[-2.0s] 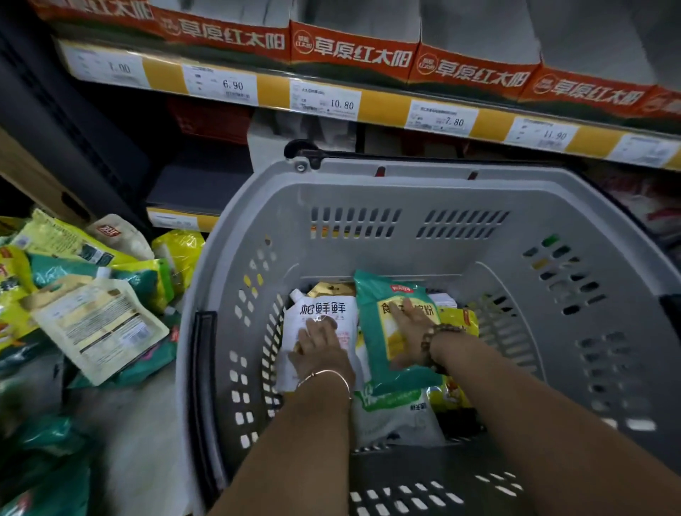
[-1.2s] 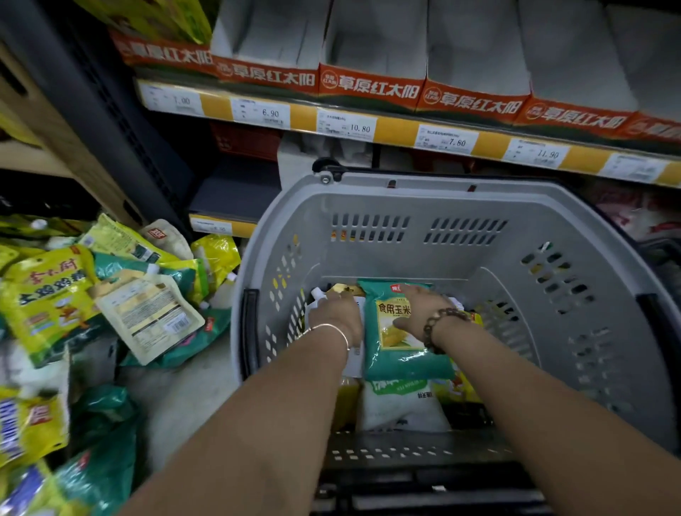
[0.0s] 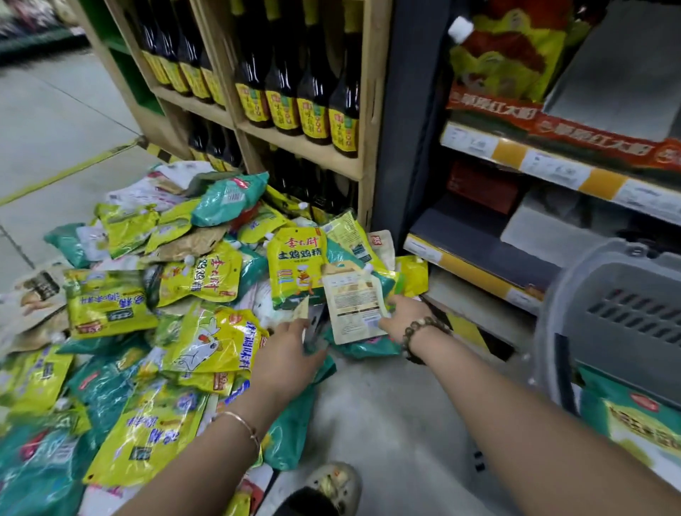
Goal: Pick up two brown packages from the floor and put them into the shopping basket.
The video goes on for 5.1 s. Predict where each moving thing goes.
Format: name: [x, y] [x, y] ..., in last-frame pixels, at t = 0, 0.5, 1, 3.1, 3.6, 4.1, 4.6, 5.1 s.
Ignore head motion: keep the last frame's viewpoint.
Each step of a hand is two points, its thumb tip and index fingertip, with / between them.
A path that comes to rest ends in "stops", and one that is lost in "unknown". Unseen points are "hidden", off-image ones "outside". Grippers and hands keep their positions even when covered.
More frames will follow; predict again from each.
beige spouted pouch: [354, 303] [352, 300] [342, 311] outside outside outside outside outside
brown paper pouch: [303, 313] [303, 313] [299, 321] outside [628, 449] [664, 472] [665, 466] outside
left hand: [325, 346]/[308, 315] [297, 336]/[295, 320] [321, 342]/[292, 330] outside [618, 436]/[598, 418] [665, 508]/outside outside outside
right hand: [376, 318]/[382, 305] [349, 308]/[377, 300] [347, 319]/[356, 314] outside outside outside outside outside

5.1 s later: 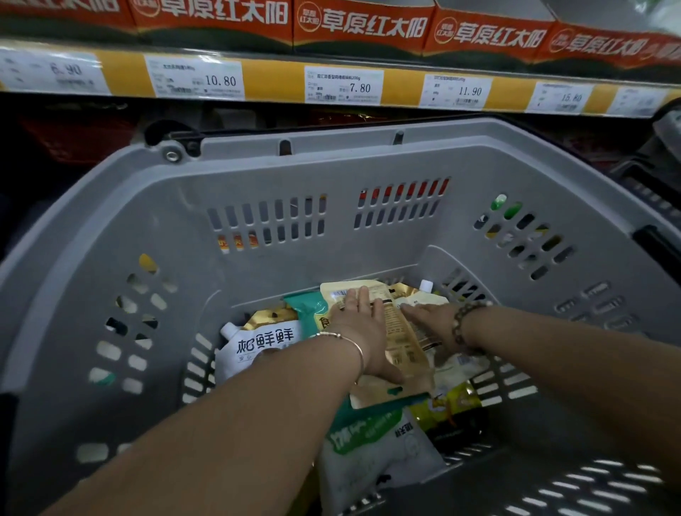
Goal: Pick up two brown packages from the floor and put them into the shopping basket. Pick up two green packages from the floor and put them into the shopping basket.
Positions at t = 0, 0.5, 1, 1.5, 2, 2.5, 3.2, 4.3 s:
brown paper pouch: [381, 346] [379, 385] stops
left hand: [403, 373]/[379, 291] [336, 288]/[320, 261] unknown
right hand: [430, 357]/[400, 298] [353, 272]/[347, 213] outside outside outside outside outside outside

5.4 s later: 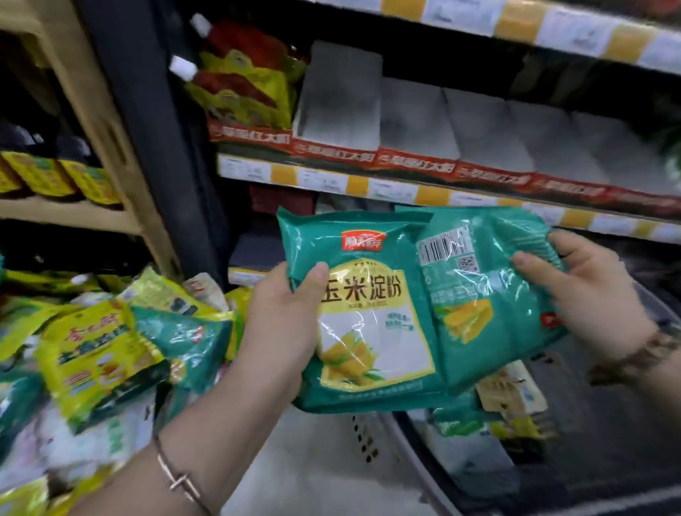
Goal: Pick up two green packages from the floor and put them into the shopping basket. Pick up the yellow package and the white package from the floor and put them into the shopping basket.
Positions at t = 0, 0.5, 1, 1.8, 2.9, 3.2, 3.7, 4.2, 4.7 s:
green corn starch bag with white label: [364, 314] [437, 384] [411, 402] [388, 391] [384, 394] [384, 394] hidden hidden hidden
green corn starch bag with barcode: [490, 293] [525, 398] [475, 408] [474, 398] [460, 404] [460, 404] hidden hidden hidden
left hand: [336, 261]/[343, 257] [431, 341]/[415, 305] [399, 375]/[388, 372] [403, 390]/[401, 358] [400, 371]/[382, 357] [419, 311]/[404, 286] [179, 389]/[159, 339] outside outside
right hand: [511, 258]/[508, 257] [511, 356]/[516, 359] [474, 385]/[474, 378] [476, 418]/[449, 355] [437, 402]/[428, 351] [403, 336]/[409, 303] [191, 386]/[190, 324] outside/[156, 475] outside

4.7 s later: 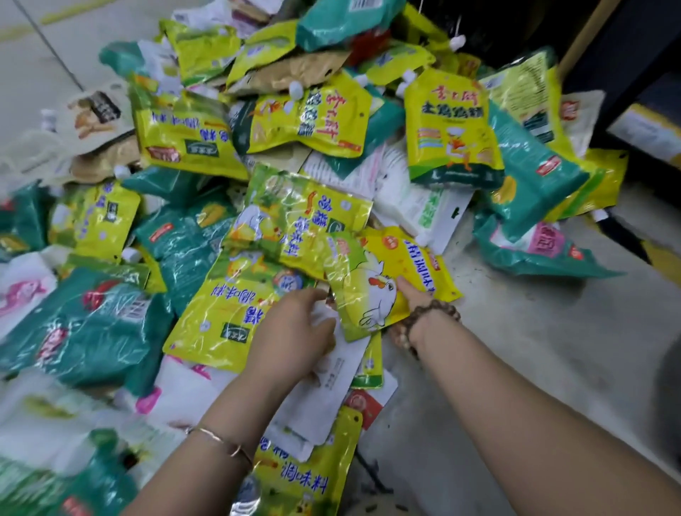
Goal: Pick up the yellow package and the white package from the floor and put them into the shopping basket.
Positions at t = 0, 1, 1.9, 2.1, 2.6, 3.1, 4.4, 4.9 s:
yellow pouch with white hen: [388, 279] [309, 342] [308, 360] [336, 359] [505, 220] hidden outside outside
white mushroom pouch with red label: [325, 378] [381, 368] [418, 388] [429, 372] outside hidden outside outside
left hand: [329, 312]/[325, 282] [303, 339]/[288, 323] [310, 353]/[297, 341] [341, 342]/[331, 333] [489, 164]/[474, 189] unknown
right hand: [386, 266]/[377, 291] [368, 311]/[366, 309] [413, 368]/[416, 363] [431, 345]/[428, 337] outside unknown

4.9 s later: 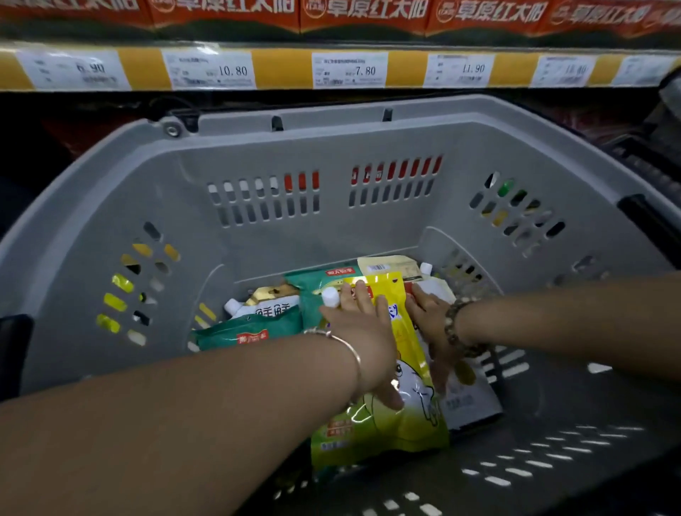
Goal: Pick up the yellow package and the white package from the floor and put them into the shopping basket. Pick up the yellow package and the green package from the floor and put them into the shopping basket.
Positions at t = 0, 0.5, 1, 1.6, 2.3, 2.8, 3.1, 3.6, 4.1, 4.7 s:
yellow pouch with white hen: [381, 378] [380, 362] [336, 387] [282, 413] [239, 414] stops
white mushroom pouch with red label: [452, 356] [447, 349] [416, 364] stops
left hand: [401, 390]/[383, 284] [395, 386]/[387, 282] [315, 396]/[325, 291] [327, 408]/[291, 303] [304, 367]/[287, 313] outside outside outside outside outside
right hand: [427, 383]/[397, 284] [429, 371]/[402, 281] [343, 349]/[381, 338] [375, 406]/[351, 302] [353, 360]/[344, 291] [71, 195]/[61, 109] outside outside outside outside

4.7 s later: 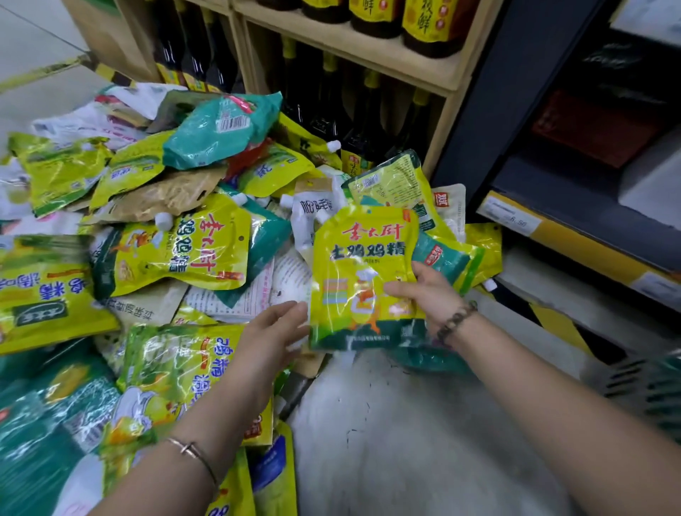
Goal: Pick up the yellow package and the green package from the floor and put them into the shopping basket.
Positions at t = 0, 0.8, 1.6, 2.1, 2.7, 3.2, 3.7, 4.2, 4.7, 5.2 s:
yellow pouch with chef chicken: [365, 277] [305, 345] [325, 347] [304, 283] [477, 166] hidden outside outside outside outside
green corn starch bag with barcode: [438, 259] [388, 258] [419, 297] [428, 221] outside hidden outside outside outside outside
left hand: [306, 307]/[305, 306] [302, 353]/[300, 347] [319, 318]/[306, 325] [297, 263]/[281, 253] [455, 90]/[456, 86] unknown
right hand: [380, 290]/[381, 273] [393, 265]/[431, 237] [423, 295]/[429, 282] [449, 210]/[447, 194] outside unknown

